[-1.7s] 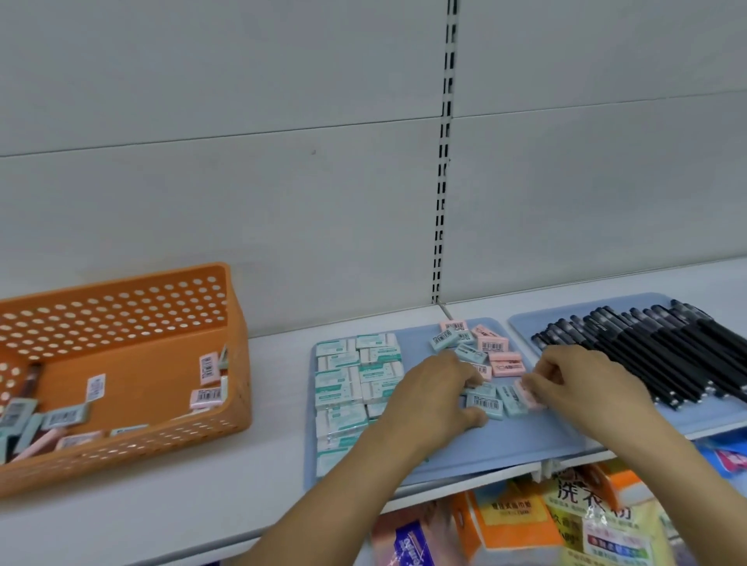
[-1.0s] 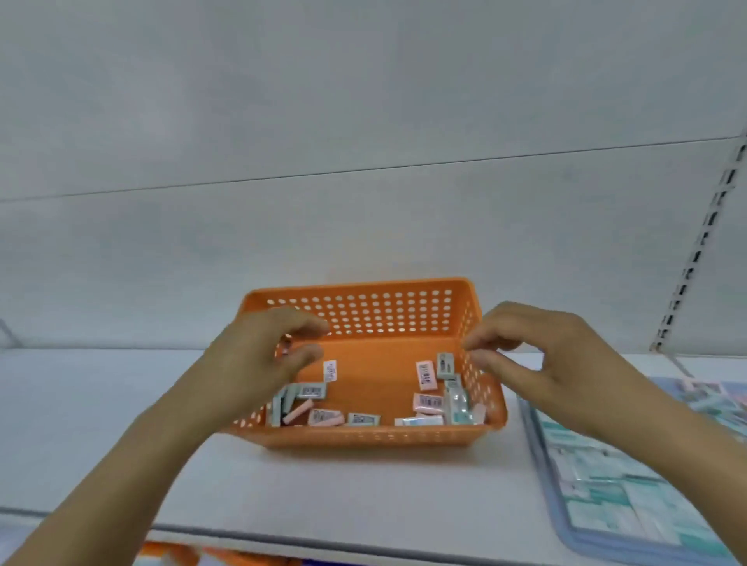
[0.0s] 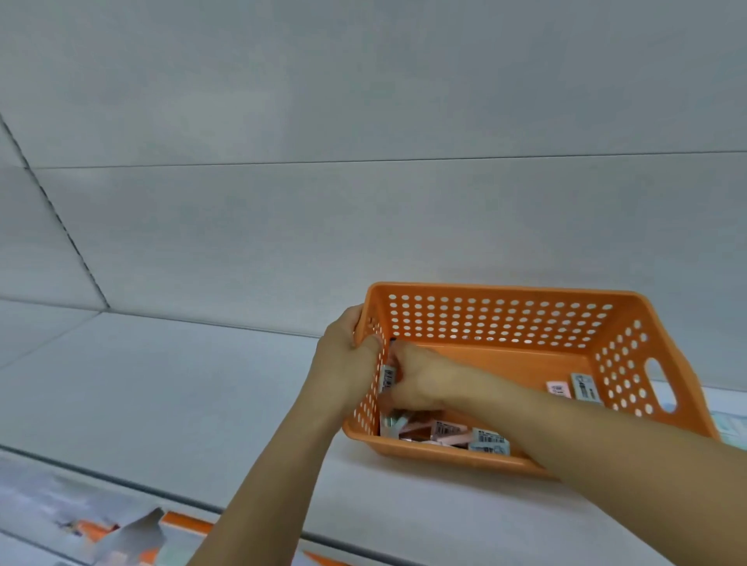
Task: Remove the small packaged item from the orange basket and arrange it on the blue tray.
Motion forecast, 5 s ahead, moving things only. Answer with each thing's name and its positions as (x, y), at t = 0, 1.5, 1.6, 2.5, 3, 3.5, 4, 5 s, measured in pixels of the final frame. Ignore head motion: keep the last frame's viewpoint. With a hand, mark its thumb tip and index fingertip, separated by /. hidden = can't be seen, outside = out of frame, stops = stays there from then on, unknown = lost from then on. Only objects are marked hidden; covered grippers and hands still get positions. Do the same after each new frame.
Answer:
white and green wrapped eraser: hidden (542, 371) (547, 363) outside outside outside outside outside
small pink erasers: (449, 434) (451, 421) (457, 400) outside outside outside outside outside
left hand: (374, 326)/(384, 302) (462, 426)/(461, 415) (468, 400)/(470, 392) outside outside outside outside (575, 418)/(575, 378)
right hand: (375, 403)/(377, 366) (550, 352)/(535, 320) (558, 345)/(543, 318) outside outside outside outside (640, 350)/(622, 343)

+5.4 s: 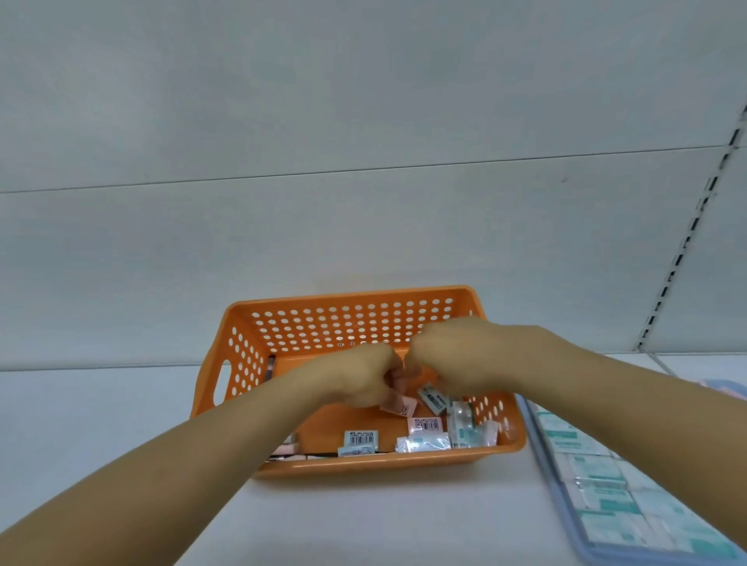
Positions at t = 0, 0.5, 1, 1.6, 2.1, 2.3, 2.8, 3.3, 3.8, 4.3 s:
small teal barcoded erasers: (361, 440) (351, 452) (356, 446) (384, 362) (644, 365) (735, 409) outside stops
bunch of white-green and pink erasers: (424, 435) (417, 441) (415, 439) (433, 337) (698, 338) outside outside (716, 414) (647, 481) (614, 512)
left hand: (403, 402)/(406, 396) (368, 449)/(379, 437) (365, 452)/(372, 441) (381, 356)/(387, 352) (634, 356)/(633, 351) (731, 403)/(725, 399) outside (714, 402)/(700, 400) (610, 456)/(610, 455) (612, 519)/(618, 512)
right hand: (436, 381)/(412, 380) (429, 457)/(415, 421) (426, 459)/(416, 443) (438, 357)/(434, 347) (713, 372)/(703, 366) outside outside outside (685, 477)/(663, 468) (663, 523)/(637, 519)

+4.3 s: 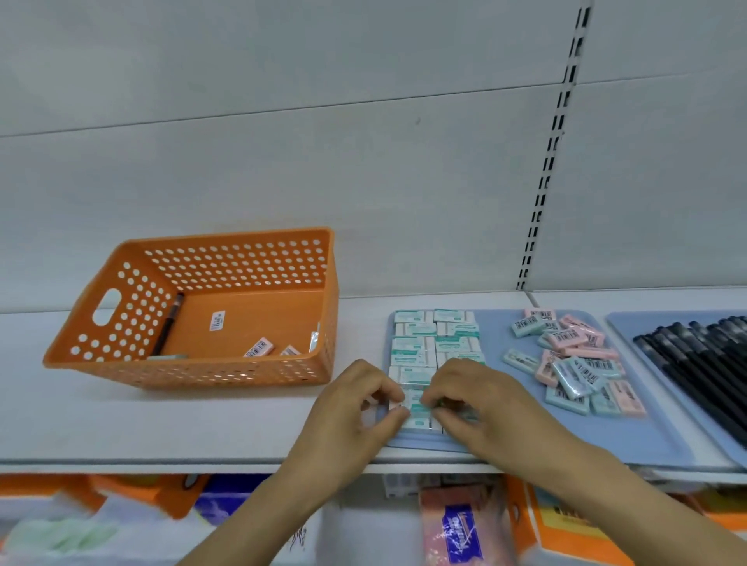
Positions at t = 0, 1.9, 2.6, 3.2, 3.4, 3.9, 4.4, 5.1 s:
orange perforated basket: (210, 309) (314, 323) (325, 318) (224, 313) stops
black pen: (167, 324) (182, 343) (192, 292) (444, 233) (555, 253) (675, 341) outside hidden
black pen: hidden (208, 374) (188, 314) (399, 276) (486, 252) (668, 346) outside hidden
left hand: (408, 409)/(407, 402) (79, 288)/(78, 254) (95, 285)/(90, 256) (356, 270)/(358, 281) (451, 293)/(463, 293) (612, 337)/(656, 304) outside outside
right hand: (435, 407)/(423, 407) (185, 320)/(187, 315) (190, 309)/(195, 319) (450, 232)/(433, 267) (545, 269)/(524, 276) (672, 345)/(681, 366) outside outside

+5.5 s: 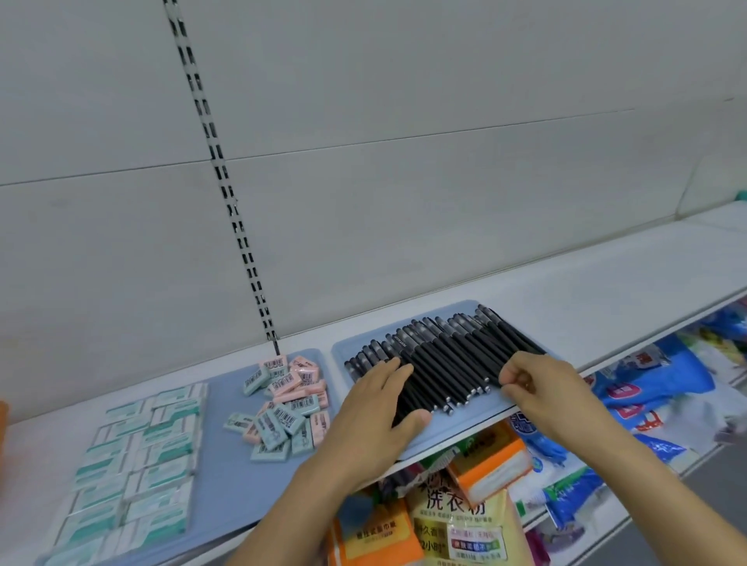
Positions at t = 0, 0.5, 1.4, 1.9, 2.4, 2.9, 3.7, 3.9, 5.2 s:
white and green wrapped eraser bundle: hidden hidden outside outside outside outside (111, 520) (108, 533) (123, 509)
small teal eraser: hidden hidden hidden hidden outside outside (21, 505) (37, 510) (224, 428)
left hand: (428, 405)/(413, 354) (192, 451)/(205, 393) outside outside outside outside (18, 491)/(22, 470) (35, 501)/(42, 477) (120, 544)/(152, 467)
right hand: (508, 388)/(505, 390) (265, 404)/(253, 403) outside outside outside (26, 384)/outside (130, 528)/(126, 484) (130, 530)/(122, 500) (237, 446)/(241, 433)

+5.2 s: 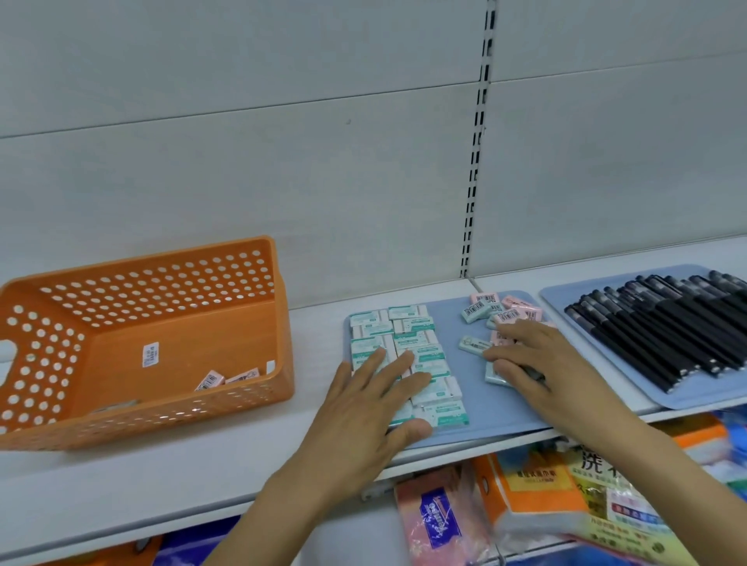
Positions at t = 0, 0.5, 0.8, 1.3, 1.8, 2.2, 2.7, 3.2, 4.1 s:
orange perforated basket: (142, 344) (142, 344) (142, 344) (160, 356) (173, 357) (183, 352) (193, 342) (148, 354) (148, 354)
small teal eraser: (475, 345) (467, 346) (462, 347) (452, 348) (452, 348) (452, 348) (452, 348) hidden hidden
pair of pink barcoded erasers: (225, 378) (225, 378) (225, 378) (235, 391) (246, 389) (225, 379) (196, 364) (338, 286) hidden
small teal barcoded eraser: (257, 392) (257, 392) (257, 392) (257, 392) (257, 392) (255, 397) (220, 333) (372, 249) hidden
left hand: (428, 418)/(430, 364) (431, 422)/(429, 357) (172, 312)/(191, 289) (238, 382)/(253, 350) (246, 398)/(259, 374) (238, 403)/(254, 382) (203, 360)/(212, 342) (358, 271)/(353, 249) (526, 279)/(498, 307)
right hand: (495, 362)/(485, 353) (457, 349)/(445, 329) (281, 280)/(297, 258) (254, 305)/(214, 290) (255, 307)/(215, 286) (260, 302)/(243, 280) (255, 278)/(262, 275) (364, 258)/(362, 252) (528, 316)/(503, 304)

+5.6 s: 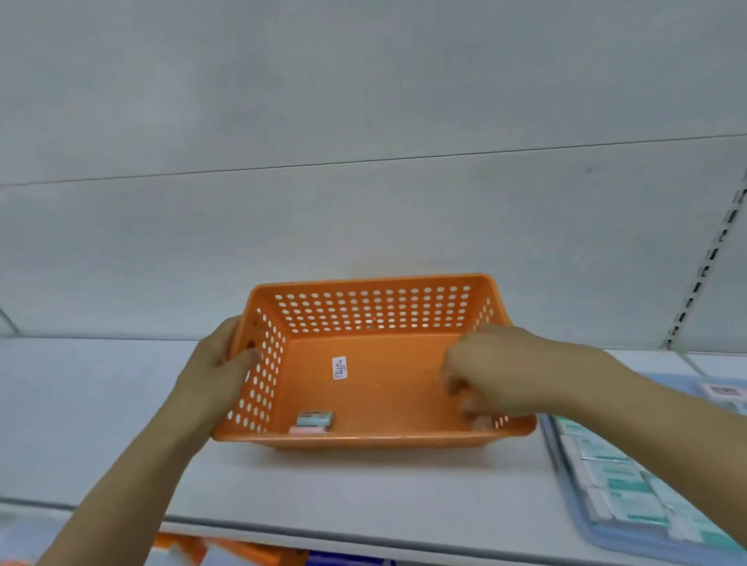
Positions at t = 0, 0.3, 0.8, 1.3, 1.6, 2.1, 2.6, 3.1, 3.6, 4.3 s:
orange perforated basket: (373, 364) (408, 376) (412, 372) (410, 361) (404, 358) (376, 363) stops
handful of mixed erasers: (312, 422) (312, 422) (311, 429) (307, 417) (333, 409) (437, 313) (666, 308) outside outside hidden
white and green wrapped eraser: hidden hidden hidden hidden hidden (446, 324) (631, 345) (724, 397) outside (676, 374)
left hand: (255, 344)/(263, 322) (256, 339)/(250, 314) (255, 340)/(249, 314) (255, 333)/(253, 307) (259, 331)/(255, 304) (379, 284)/(396, 276) (634, 320)/(662, 311) (728, 379)/(739, 383) outside (690, 366)/(694, 375)
right hand: (459, 407)/(451, 390) (493, 449)/(452, 413) (303, 431)/(308, 415) (282, 429)/(303, 417) (304, 415)/(326, 410) (415, 286)/(418, 299) (634, 283)/(627, 276) outside outside outside/(739, 371)

